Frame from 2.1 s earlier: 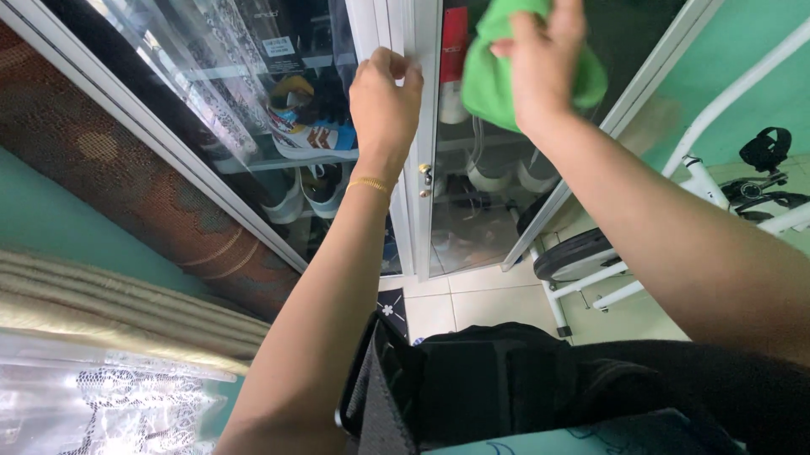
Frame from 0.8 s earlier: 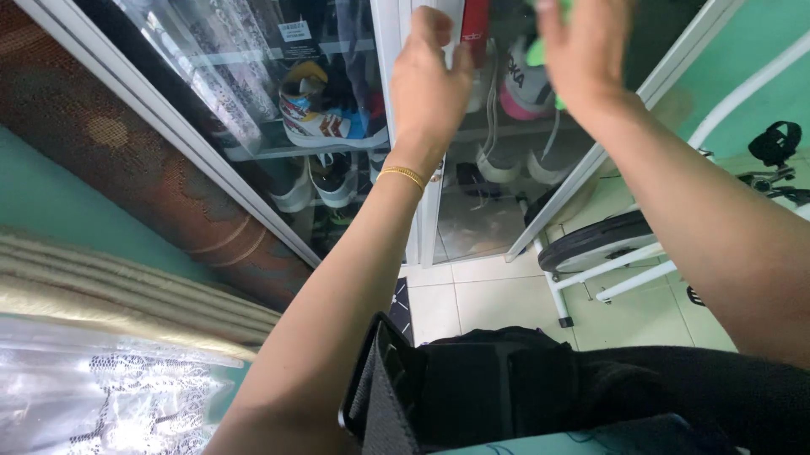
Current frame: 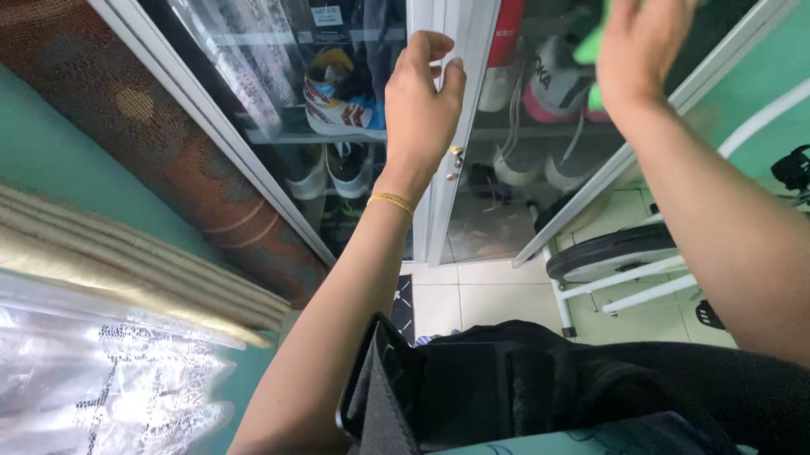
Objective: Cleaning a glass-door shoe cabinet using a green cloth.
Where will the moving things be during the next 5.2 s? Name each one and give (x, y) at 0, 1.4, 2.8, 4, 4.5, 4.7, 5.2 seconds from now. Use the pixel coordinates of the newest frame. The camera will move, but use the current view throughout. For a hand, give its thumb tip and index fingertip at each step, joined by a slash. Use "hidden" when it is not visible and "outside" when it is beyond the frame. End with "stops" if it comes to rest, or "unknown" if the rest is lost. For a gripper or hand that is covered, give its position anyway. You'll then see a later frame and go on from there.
green cleaning cloth: hidden (560, 148) (536, 206) (596, 57) (625, 5) outside outside
left hand: (454, 62)/(445, 48) (511, 106)/(511, 100) (509, 174)/(502, 163) unknown

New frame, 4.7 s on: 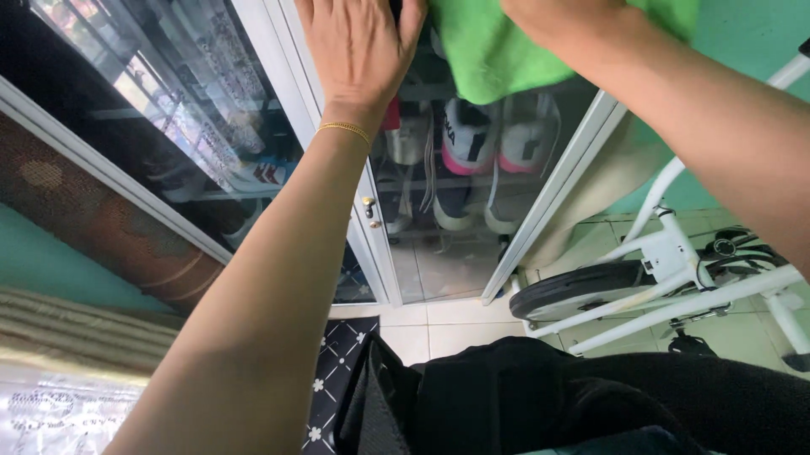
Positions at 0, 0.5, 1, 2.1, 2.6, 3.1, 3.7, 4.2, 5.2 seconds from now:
green cleaning cloth: (482, 42) outside outside outside outside outside (474, 58) (565, 78) (517, 135)

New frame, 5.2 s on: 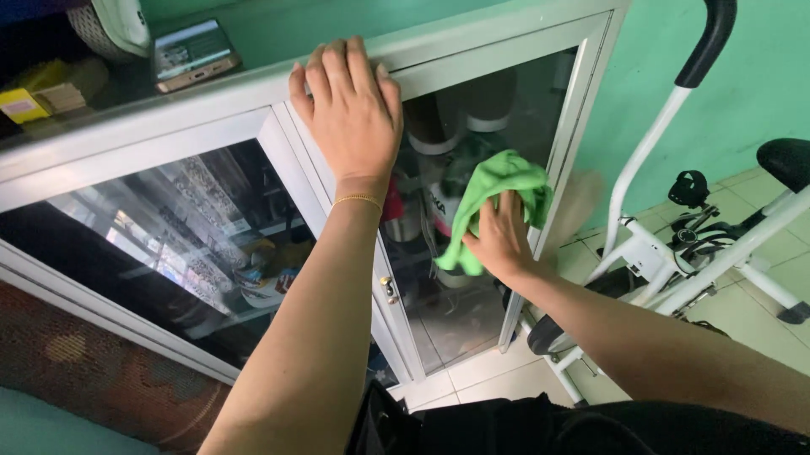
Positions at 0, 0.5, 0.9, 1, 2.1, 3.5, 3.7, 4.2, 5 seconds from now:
green cleaning cloth: (497, 200) (450, 269) (512, 173) (477, 213) (456, 248) (340, 251) (382, 271) (356, 242) (335, 303)
left hand: (379, 68)/(351, 38) (384, 68)/(355, 37) (390, 72)/(363, 40) (392, 92)/(364, 48) (368, 275)/(339, 225) outside/(340, 435) outside outside/(352, 452) (377, 444)/(350, 436)
right hand: (459, 233)/(486, 178) (463, 256)/(444, 250) (471, 190)/(493, 156) (459, 208)/(468, 184) (446, 269)/(421, 242) (353, 279)/(321, 267) (399, 286)/(371, 275) (362, 260)/(341, 241) (332, 320)/(309, 319)

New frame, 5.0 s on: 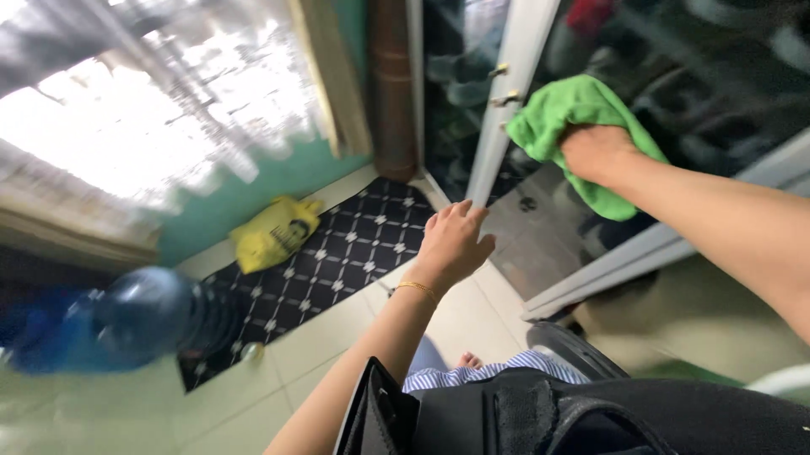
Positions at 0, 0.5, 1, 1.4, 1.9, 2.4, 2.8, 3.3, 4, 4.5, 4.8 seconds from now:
green cleaning cloth: (582, 133) (613, 215) (561, 92) (571, 119) (600, 204) (628, 185) (617, 67) (587, 133) (686, 160) (691, 143) (690, 88)
left hand: (492, 238)/(485, 211) (485, 231)/(478, 204) (479, 227)/(473, 199) (459, 213)/(453, 189) (479, 214)/(473, 189) (528, 221)/(526, 199) (535, 220)/(531, 197) (513, 213)/(508, 190) (646, 222)/(655, 184) (712, 157)/(700, 103) (797, 81)/(747, 10)
right hand: (561, 140)/(551, 116) (600, 226)/(594, 217) (542, 119)/(540, 108) (561, 139)/(550, 108) (588, 211)/(572, 186) (603, 214)/(596, 193) (580, 112)/(598, 90) (574, 156)/(568, 119) (675, 157)/(704, 85) (765, 132)/(801, 77) outside

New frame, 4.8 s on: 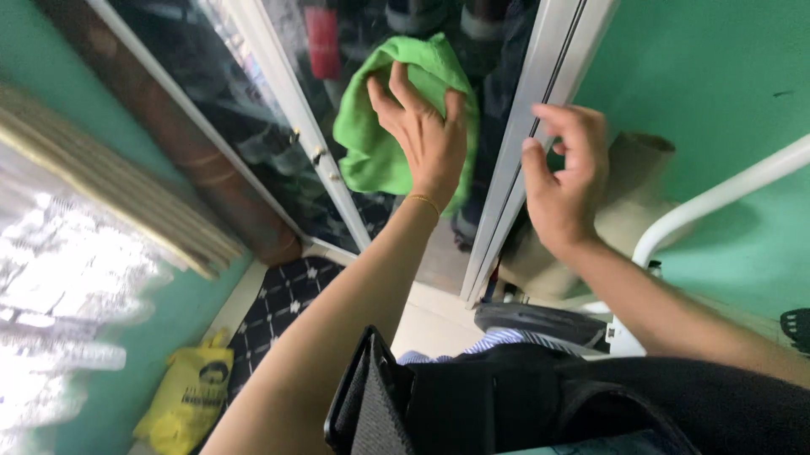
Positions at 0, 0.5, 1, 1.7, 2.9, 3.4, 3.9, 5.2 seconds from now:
green cleaning cloth: (402, 120) (416, 159) (400, 73) (382, 169) (364, 129) (402, 157) (459, 103) (571, 128)
left hand: (459, 91)/(399, 59) (438, 92)/(389, 122) (511, 39)/(428, 12) (361, 109)/(354, 144) (400, 72)/(350, 77) (398, 105)/(391, 146) (585, 112)/(546, 71) (608, 157)/(616, 96)
right hand: (525, 145)/(531, 117) (621, 76)/(636, 61) (627, 89)/(623, 74) (644, 92)/(626, 96) (636, 103)/(629, 85) (623, 97)/(615, 83) (630, 82)/(622, 77) (621, 163)/(616, 154)

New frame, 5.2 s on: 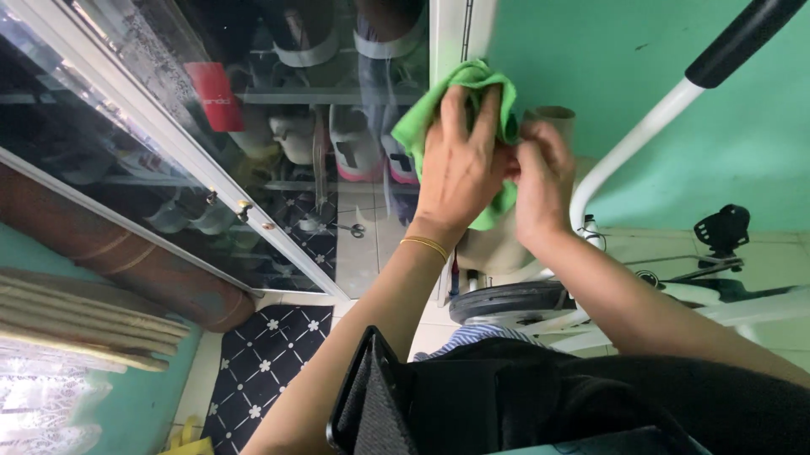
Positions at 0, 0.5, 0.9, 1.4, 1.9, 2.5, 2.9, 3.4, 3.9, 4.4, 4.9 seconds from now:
green cleaning cloth: (462, 126) (451, 94) (450, 92) (460, 177) (451, 171) (371, 171) (391, 200) (285, 155) (298, 200) (318, 206) (370, 211)
left hand: (508, 145)/(493, 84) (476, 120)/(474, 59) (434, 109)/(423, 54) (408, 176)/(392, 139) (371, 214)/(348, 187) (347, 232)/(337, 217) (343, 233)/(342, 220) (330, 226)/(297, 207) (312, 262)/(308, 253) (303, 281)/(302, 277) (304, 285)/(299, 281)
right hand: (527, 141)/(520, 134) (497, 65)/(505, 35) (457, 20)/(473, 30) (444, 147)/(474, 117) (445, 158)/(455, 124) (363, 188)/(322, 167) (379, 218)/(344, 197) (256, 175)/(185, 119) (285, 208)/(239, 199) (309, 222)/(273, 216) (365, 223)/(332, 218)

